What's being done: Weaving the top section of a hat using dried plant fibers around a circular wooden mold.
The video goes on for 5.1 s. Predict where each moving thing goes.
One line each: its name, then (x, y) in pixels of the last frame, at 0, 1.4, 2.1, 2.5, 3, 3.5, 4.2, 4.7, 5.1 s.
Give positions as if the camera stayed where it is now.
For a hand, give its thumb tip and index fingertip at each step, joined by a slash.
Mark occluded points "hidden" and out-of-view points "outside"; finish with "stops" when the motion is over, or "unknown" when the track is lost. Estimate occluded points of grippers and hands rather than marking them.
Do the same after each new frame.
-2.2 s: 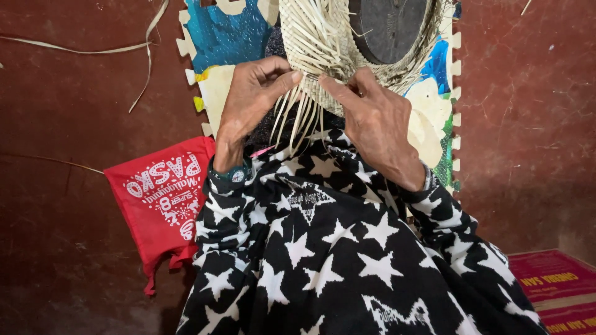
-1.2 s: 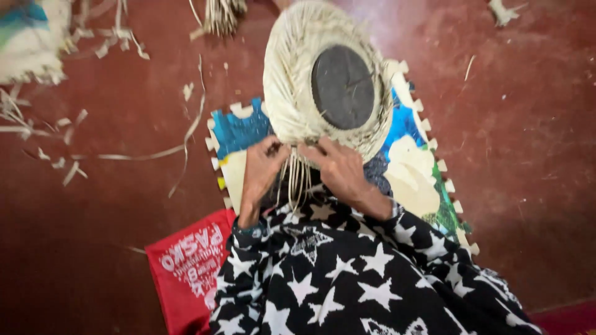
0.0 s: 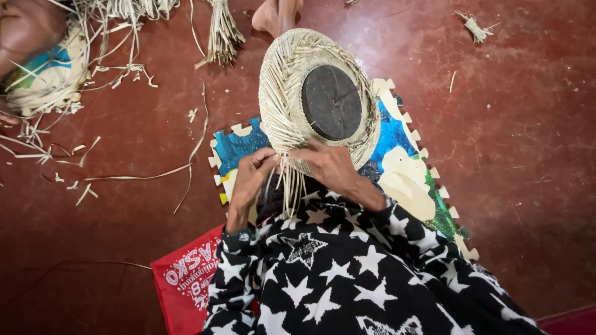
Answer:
woven straw hat on round wooden mold: (319, 100) (312, 107) (310, 110) (312, 112) (311, 112) (311, 113) (310, 115) (307, 119) (307, 120)
left hand: (279, 157)/(283, 161) (282, 167)/(284, 172) (282, 169)/(280, 162) (272, 176)/(272, 175) (277, 169)/(277, 162) (278, 162)/(276, 160) (285, 169)/(282, 168) (278, 164)/(275, 170) (279, 164)/(275, 169)
right hand: (308, 157)/(286, 155) (302, 159)/(289, 156) (294, 161)/(288, 160) (295, 159)/(290, 160) (294, 159)/(289, 160) (293, 164)/(289, 162) (302, 166)/(290, 162) (321, 167)/(297, 163) (338, 170)/(313, 169)

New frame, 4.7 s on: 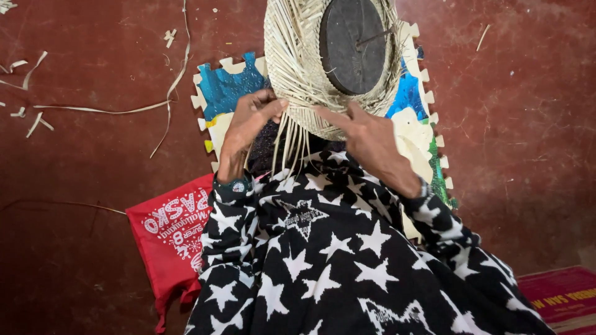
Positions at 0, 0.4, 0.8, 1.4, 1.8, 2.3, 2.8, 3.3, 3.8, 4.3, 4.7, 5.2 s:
left hand: (287, 102)/(281, 109) (287, 103)/(281, 108) (287, 102)/(285, 116) (291, 109)/(289, 115) (286, 111)/(288, 116) (289, 113)/(293, 116) (288, 112)/(295, 111) (290, 116)/(292, 121) (288, 117)/(291, 121) (287, 118)/(285, 107) (278, 126)/(277, 121) (286, 115)/(285, 107)
right hand: (340, 114)/(312, 105) (357, 120)/(328, 115) (344, 115)/(310, 114) (326, 113)/(303, 109) (328, 110)/(299, 106) (327, 110)/(303, 110) (325, 105)/(301, 107) (325, 108)/(301, 108) (311, 109)/(301, 107) (307, 106)/(299, 103) stops

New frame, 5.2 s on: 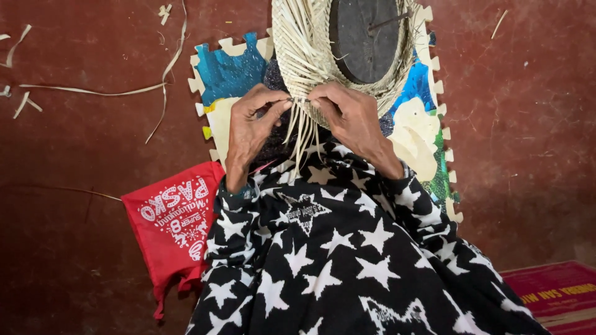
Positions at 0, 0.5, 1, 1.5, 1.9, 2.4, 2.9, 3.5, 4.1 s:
left hand: (291, 105)/(290, 97) (294, 101)/(284, 90) (284, 106)/(294, 124) (295, 100)/(293, 100) (295, 103)/(295, 110) (295, 100)/(294, 109) (295, 102)/(293, 113) (296, 105)/(294, 118) (301, 111)/(298, 115)
right hand: (313, 95)/(307, 92) (315, 98)/(307, 97) (317, 103)/(305, 99) (326, 109)/(298, 95) (351, 119)/(318, 109) (377, 127)/(345, 117) (385, 118)/(368, 110) (338, 117)/(312, 112) (345, 119)/(314, 113)

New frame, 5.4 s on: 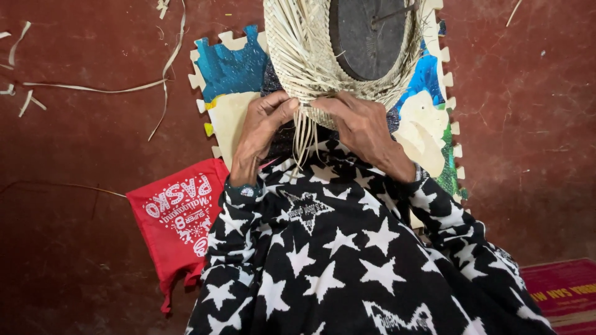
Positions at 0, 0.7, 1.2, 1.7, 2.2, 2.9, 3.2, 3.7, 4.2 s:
woven straw hat on round wooden mold: (344, 35) (347, 35) (348, 31) (346, 32) (345, 37) (349, 40) (346, 42) (349, 44) (345, 49)
left hand: (296, 103)/(298, 105) (301, 107)/(302, 109) (301, 107)/(300, 107) (281, 114)/(279, 98) (293, 109)/(299, 100) (291, 133)/(292, 128) (296, 115)/(296, 110) (297, 117)/(297, 114) (285, 104)/(276, 101)
right hand: (335, 105)/(312, 102) (335, 103)/(312, 101) (325, 99)/(313, 100) (322, 101)/(311, 101) (322, 108)/(315, 102) (325, 106)/(320, 104) (324, 107)/(319, 105) (327, 107)/(316, 108) (320, 115)/(309, 111)

